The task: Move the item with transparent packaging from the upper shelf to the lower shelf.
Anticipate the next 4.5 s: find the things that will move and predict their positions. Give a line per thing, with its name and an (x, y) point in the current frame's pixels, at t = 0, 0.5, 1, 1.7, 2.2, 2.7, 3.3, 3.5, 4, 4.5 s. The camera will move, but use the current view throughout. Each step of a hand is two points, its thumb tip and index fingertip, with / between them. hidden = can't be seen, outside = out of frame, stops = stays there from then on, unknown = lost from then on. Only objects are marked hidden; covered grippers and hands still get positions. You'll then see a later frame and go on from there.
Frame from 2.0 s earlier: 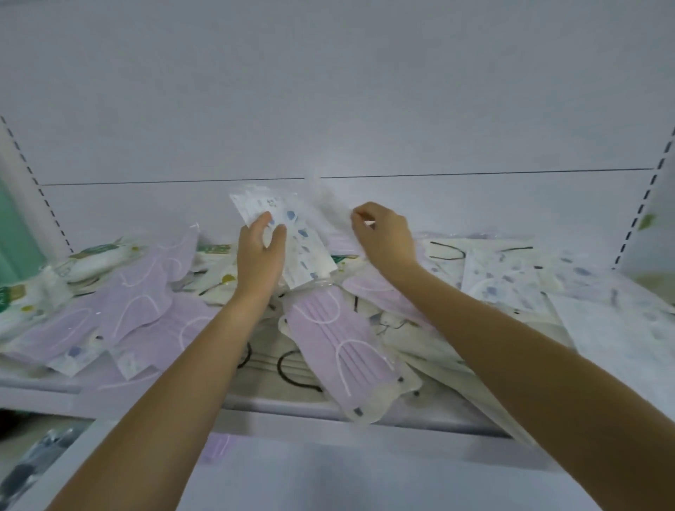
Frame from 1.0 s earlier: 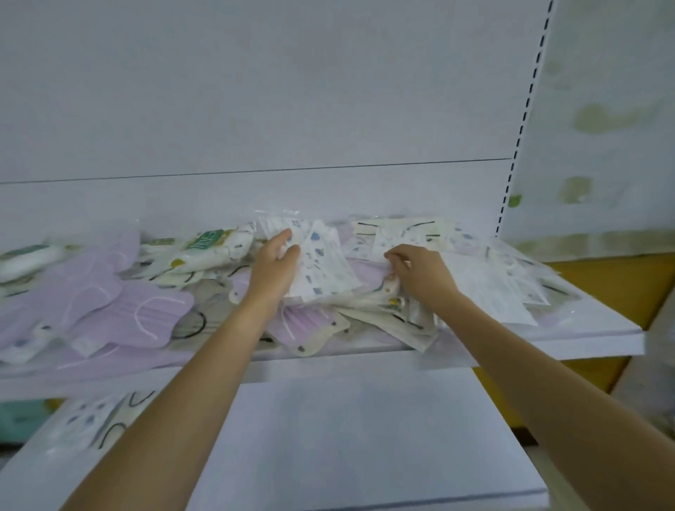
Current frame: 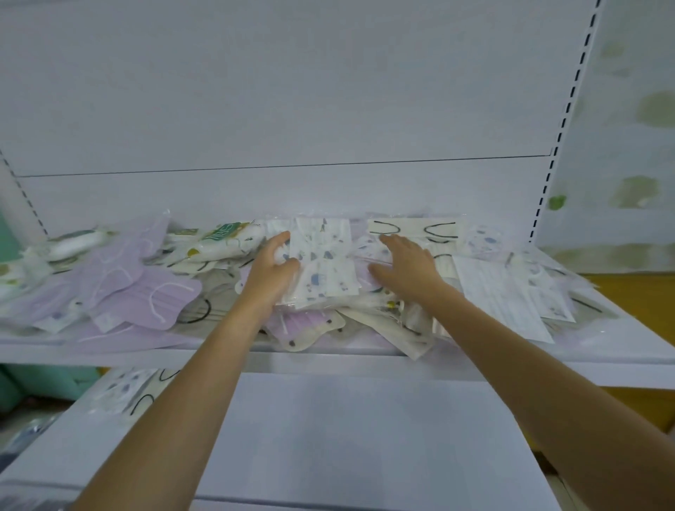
stack of white patterned masks in clear wrappers: (316, 260) (303, 266) (308, 260) (308, 266) (359, 248) (419, 259) (438, 264) (415, 267) (388, 275) (386, 269)
left hand: (293, 259)/(288, 226) (275, 228)/(288, 239) (291, 266)/(282, 218) (298, 259)/(296, 237) (336, 248)/(331, 214) (402, 258)/(411, 229) (435, 245)/(420, 231) (411, 270)/(397, 235) (373, 282)/(380, 249) (389, 268)/(377, 253)
right hand: (372, 261)/(379, 238) (338, 279)/(326, 273) (376, 262)/(394, 257) (372, 231)/(361, 227) (400, 276)/(378, 260) (478, 310)/(495, 300) (480, 272)/(482, 277) (480, 282)/(480, 254) (495, 314)/(481, 306) (416, 328)/(399, 286)

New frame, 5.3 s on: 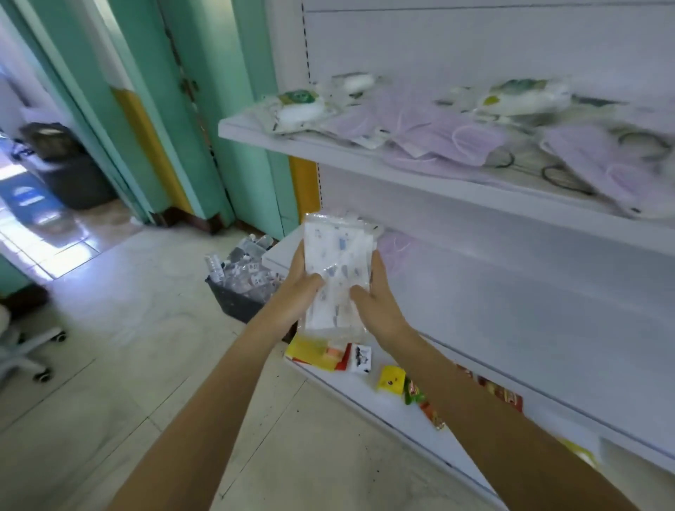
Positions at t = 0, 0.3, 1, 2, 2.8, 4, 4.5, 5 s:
stack of white patterned masks in clear wrappers: (337, 274) (312, 289) (315, 222) (330, 221) (333, 227) stops
left hand: (328, 277)/(323, 236) (296, 305)/(299, 297) (303, 227)/(305, 222) (325, 216)/(324, 208) (324, 225)/(328, 215) outside outside outside
right hand: (350, 290)/(368, 247) (322, 292)/(344, 265) (330, 254)/(340, 249) (329, 234)/(343, 223) (334, 253)/(342, 235) outside outside outside

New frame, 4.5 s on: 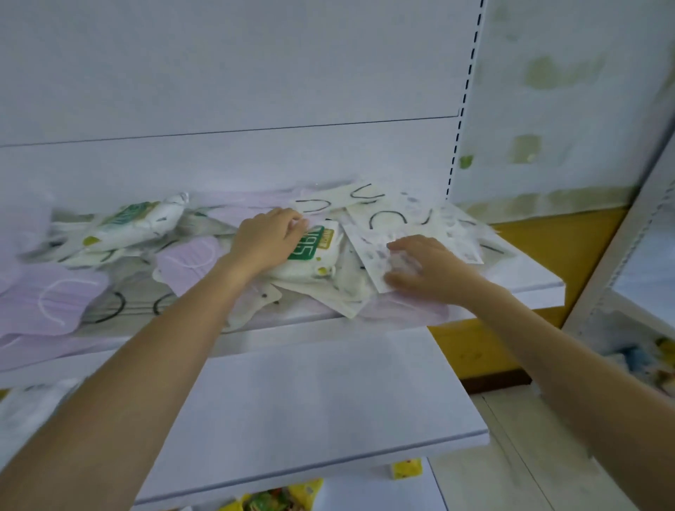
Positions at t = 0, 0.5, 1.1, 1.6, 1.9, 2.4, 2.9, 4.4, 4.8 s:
second stack of white patterned masks in clear wrappers: (378, 255) (359, 257) (324, 246) (383, 218) (367, 216) (348, 198) (368, 197) (384, 221) (390, 242)
left hand: (304, 220)/(299, 221) (328, 212)/(331, 211) (316, 238)/(329, 209) (394, 215)/(388, 189) (372, 212)/(360, 186) (351, 189)/(342, 166) (366, 200)/(364, 165) (394, 225)/(394, 193) (422, 217)/(408, 219)
right hand: (384, 272)/(385, 243) (370, 305)/(363, 254) (419, 257)/(416, 230) (446, 219)/(433, 216) (417, 199)/(420, 189) (460, 187)/(449, 168) (442, 202)/(445, 189) (469, 287)/(456, 257) (529, 232)/(506, 223)

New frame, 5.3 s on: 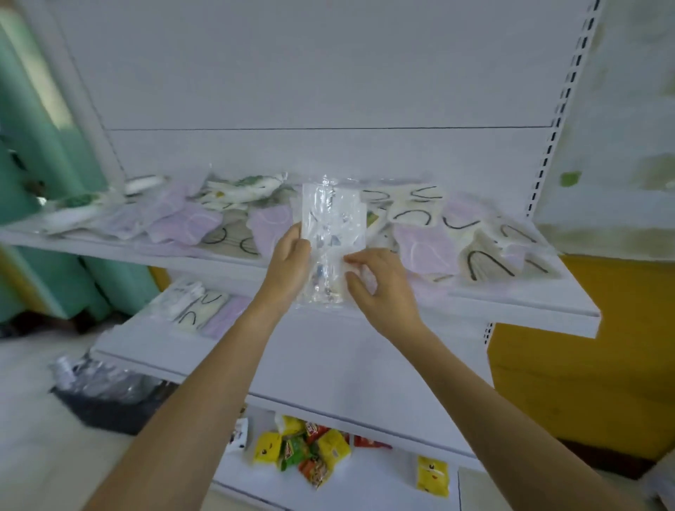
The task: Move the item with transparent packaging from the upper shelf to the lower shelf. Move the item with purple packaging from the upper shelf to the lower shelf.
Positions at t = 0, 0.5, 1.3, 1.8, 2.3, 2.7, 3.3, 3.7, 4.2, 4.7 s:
second stack of white patterned masks in clear wrappers: (332, 240) (99, 319) (115, 326) (176, 297) (178, 303) stops
left hand: (307, 242)/(324, 233) (47, 338)/(33, 312) (75, 337)/(92, 326) (153, 298)/(160, 293) (142, 293)/(146, 285) (88, 297)/(96, 288) outside/(13, 249) (17, 221)/(37, 210) (119, 204)/(133, 194) (195, 208)/(207, 199)
right hand: (348, 274)/(345, 255) (98, 349)/(114, 304) (103, 337)/(117, 322) (168, 299)/(181, 291) (158, 301)/(176, 287) (100, 319)/(114, 302) (12, 286)/(24, 268) (44, 259)/(61, 238) (183, 217)/(194, 196) (235, 215)/(253, 199)

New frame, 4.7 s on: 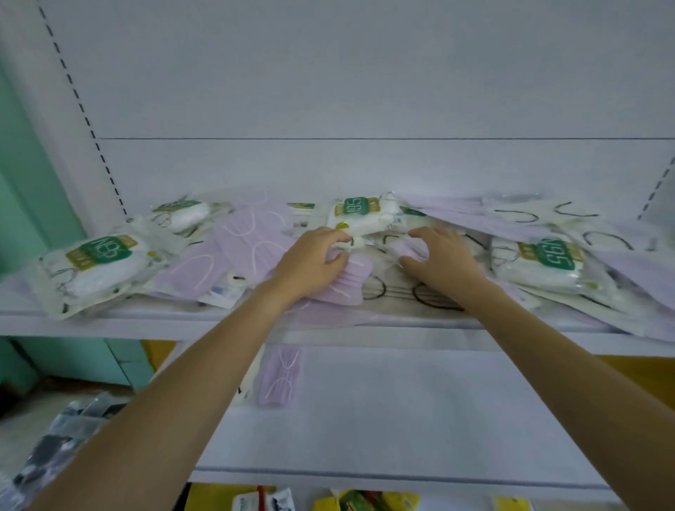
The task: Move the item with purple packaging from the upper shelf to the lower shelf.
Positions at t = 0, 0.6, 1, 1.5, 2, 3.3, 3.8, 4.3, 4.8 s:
bunch of purple masks in clear wrappers: (198, 270) (198, 270) (215, 263) (170, 235) (165, 247) (161, 240) (123, 243) (119, 242) (219, 236)
left hand: (346, 250)/(349, 235) (264, 234)/(275, 226) (205, 232)/(197, 211) (154, 237)/(142, 201) (147, 223)/(140, 209) (150, 237)/(141, 204) (89, 250)/(57, 188) (86, 211)/(108, 215) (194, 245)/(189, 196)
right hand: (401, 254)/(410, 231) (303, 262)/(306, 234) (247, 246)/(254, 247) (239, 251)/(255, 209) (241, 251)/(254, 232) (254, 244)/(246, 215) (195, 258)/(216, 232) (188, 236)/(186, 224) (232, 288)/(227, 269)

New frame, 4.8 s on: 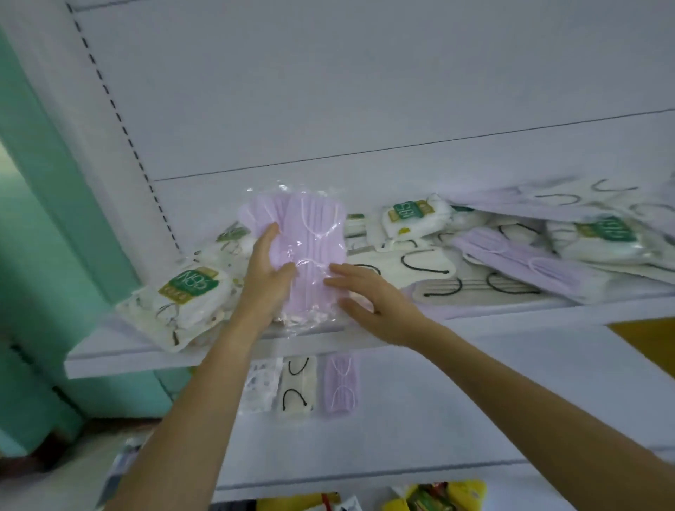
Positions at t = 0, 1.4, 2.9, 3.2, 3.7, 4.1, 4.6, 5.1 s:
bunch of purple masks in clear wrappers: (306, 253) (461, 267) (449, 225) (451, 226) (483, 229) (590, 218) (673, 227) outside
left hand: (290, 264)/(278, 220) (456, 271)/(427, 220) (446, 224)/(430, 199) (446, 212)/(436, 201) (476, 231)/(462, 204) (575, 221)/(573, 182) (662, 233)/(656, 198) outside/(654, 194)
right hand: (338, 299)/(324, 282) (555, 292)/(544, 270) (484, 220)/(474, 205) (512, 178)/(494, 177) (529, 234)/(502, 237) outside/(672, 214) outside outside

